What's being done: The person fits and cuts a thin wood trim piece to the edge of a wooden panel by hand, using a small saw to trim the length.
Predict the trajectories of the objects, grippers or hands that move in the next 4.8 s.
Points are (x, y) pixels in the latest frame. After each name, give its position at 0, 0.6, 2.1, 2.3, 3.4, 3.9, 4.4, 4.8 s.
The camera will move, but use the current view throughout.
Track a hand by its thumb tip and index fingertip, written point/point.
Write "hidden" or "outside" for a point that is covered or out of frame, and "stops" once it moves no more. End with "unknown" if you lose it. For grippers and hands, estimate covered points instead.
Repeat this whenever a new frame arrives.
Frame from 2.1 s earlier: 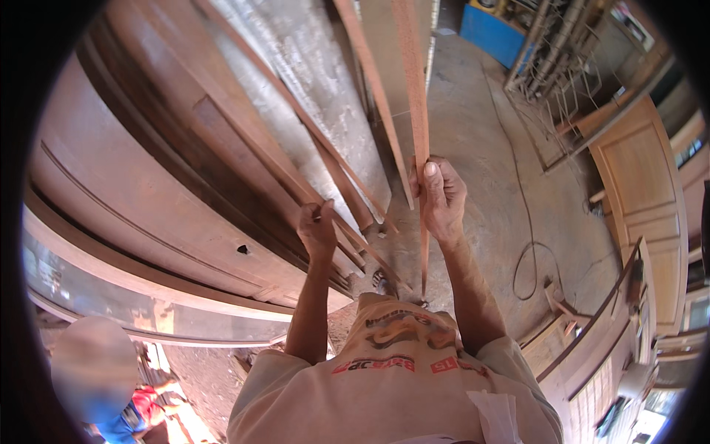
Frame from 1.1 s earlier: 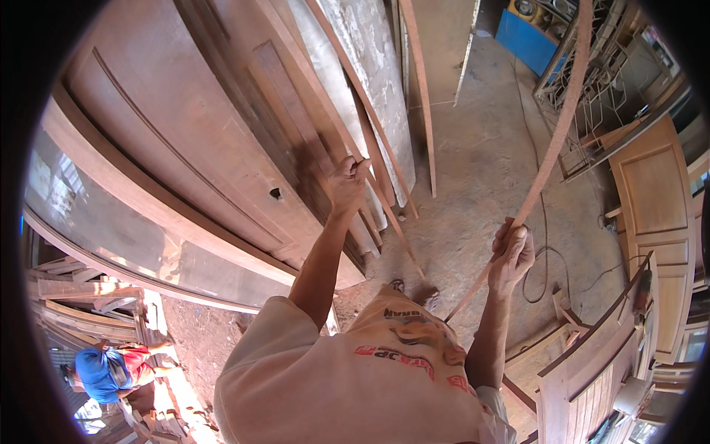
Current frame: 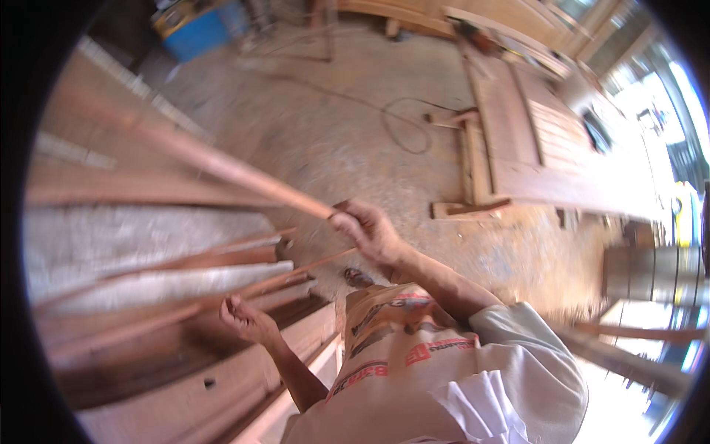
long thin wood trim strip: (294, 200) (489, 242) (608, 236) (614, 234) (640, 220) (636, 211) (630, 205) (628, 206)
left hand: (235, 300)/(227, 298) (465, 239)/(465, 209) (603, 237)/(599, 232) (608, 230)/(604, 226) (636, 220)/(638, 215) (630, 213)/(630, 207) stops
right hand: (336, 219)/(333, 217) (449, 230)/(447, 226) (620, 254)/(615, 254) (626, 242)/(618, 240) (644, 221)/(641, 218) (641, 211)/(638, 215) (637, 212)/(638, 205) (635, 210)/(634, 206)

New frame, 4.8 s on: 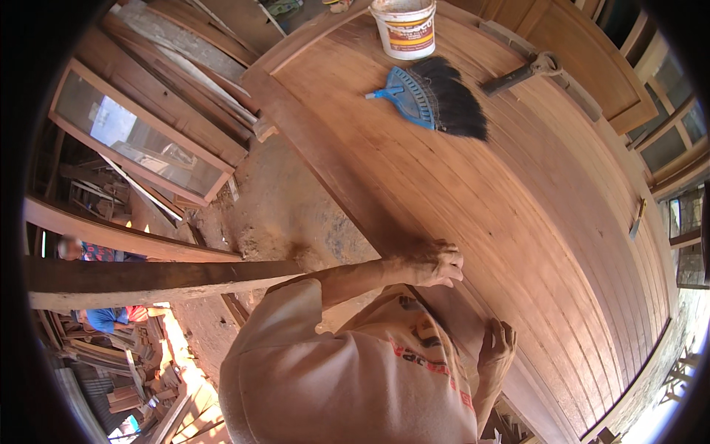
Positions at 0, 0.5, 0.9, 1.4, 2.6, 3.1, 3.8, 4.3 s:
long thin wood trim strip: (470, 294) (469, 285) (465, 276) (463, 277) (449, 247) (396, 195) (352, 153) (333, 139)
left hand: (448, 289)/(456, 280) (449, 277)/(456, 268) (446, 268)/(453, 257) (441, 262)/(449, 253) (434, 231)/(440, 212) (362, 160)/(361, 147) (312, 92)/(305, 84) (287, 81)/(278, 76)
right hand: (489, 329)/(494, 319) (490, 319)/(493, 311) (488, 310)/(490, 300) (481, 314)/(485, 298) (473, 282)/(476, 271) (476, 283)/(477, 277) (474, 286)/(478, 281) (478, 289)/(480, 284)

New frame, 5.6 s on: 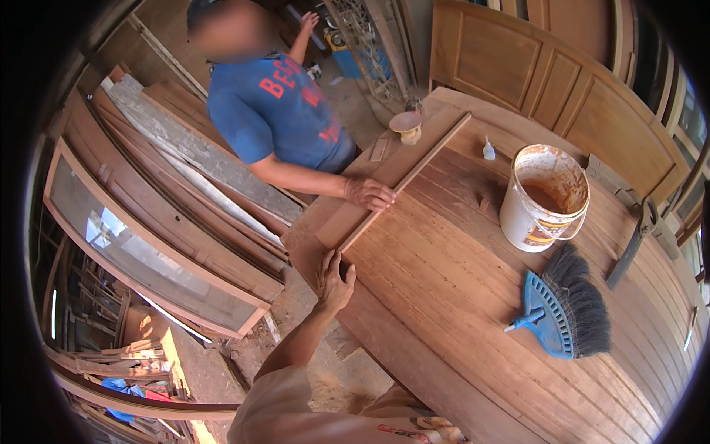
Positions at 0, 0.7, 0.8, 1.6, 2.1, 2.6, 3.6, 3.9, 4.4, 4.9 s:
long thin wood trim strip: (433, 357) (433, 358) (435, 354) (532, 427) (472, 399) (404, 382) outside outside (479, 438) (394, 415)
left hand: (353, 267)/(337, 251) (352, 267)/(335, 251) (353, 264)/(337, 248) (340, 238)/(321, 224) (383, 354)/(359, 333) (371, 366)/(381, 350) (409, 411)/(415, 394) (436, 437)/(438, 430) (416, 428)/(412, 426) (369, 408)/(363, 402)
right hand: outside outside outside outside outside outside outside/(440, 443) outside (415, 440)/(423, 430) outside/(429, 426)

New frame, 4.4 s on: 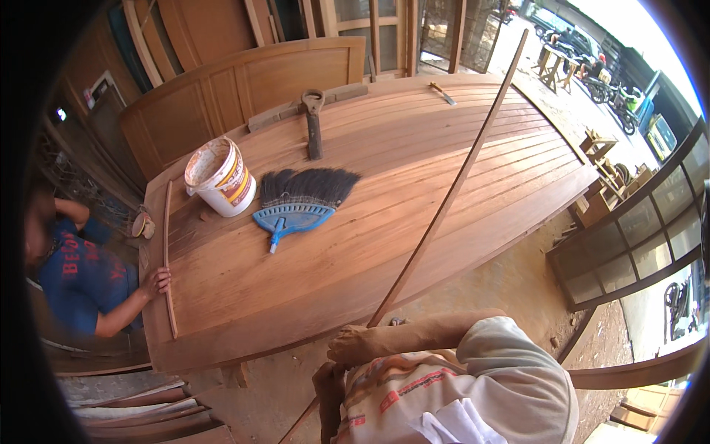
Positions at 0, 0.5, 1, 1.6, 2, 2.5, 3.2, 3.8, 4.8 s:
long thin wood trim strip: (379, 314) (303, 366) (228, 367) (178, 371) (161, 399) (124, 389) (97, 359) (97, 379) (91, 390)
long thin wood trim strip: (134, 431) (134, 431) (134, 431) (134, 431) (134, 431) (134, 431) (134, 431) (109, 422) (120, 421)
left hand: (341, 364)/(342, 368) (294, 389)/(291, 392) (236, 378)/(237, 382) (196, 383)/(195, 386) (175, 404)/(173, 400) (167, 404)/(168, 401) (123, 422)/(126, 427) (113, 418)/(113, 418) (116, 423)/(118, 419)
right hand: (345, 367)/(339, 357) (322, 371)/(315, 345) (219, 323)/(224, 319) (149, 356)/(156, 349) (137, 402)/(141, 387) (123, 394)/(124, 387) (103, 371)/(101, 364) (95, 382)/(95, 372) (91, 390)/(91, 388)

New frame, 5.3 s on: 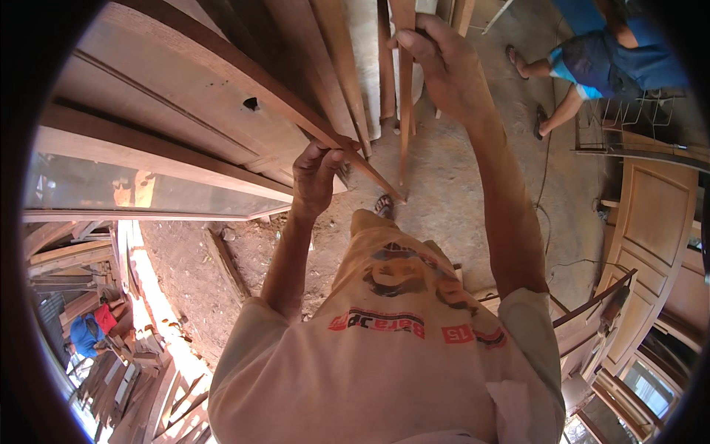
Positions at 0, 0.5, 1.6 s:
long thin wood trim strip: (405, 55) (373, 89) hidden
long thin wood trim strip: (300, 113) (325, 129) (498, 408)
left hand: (339, 151)/(346, 145) (375, 165)/(371, 154) (469, 349)/(474, 337)
right hand: (401, 35)/(396, 32) (404, 69)/(398, 48) outside

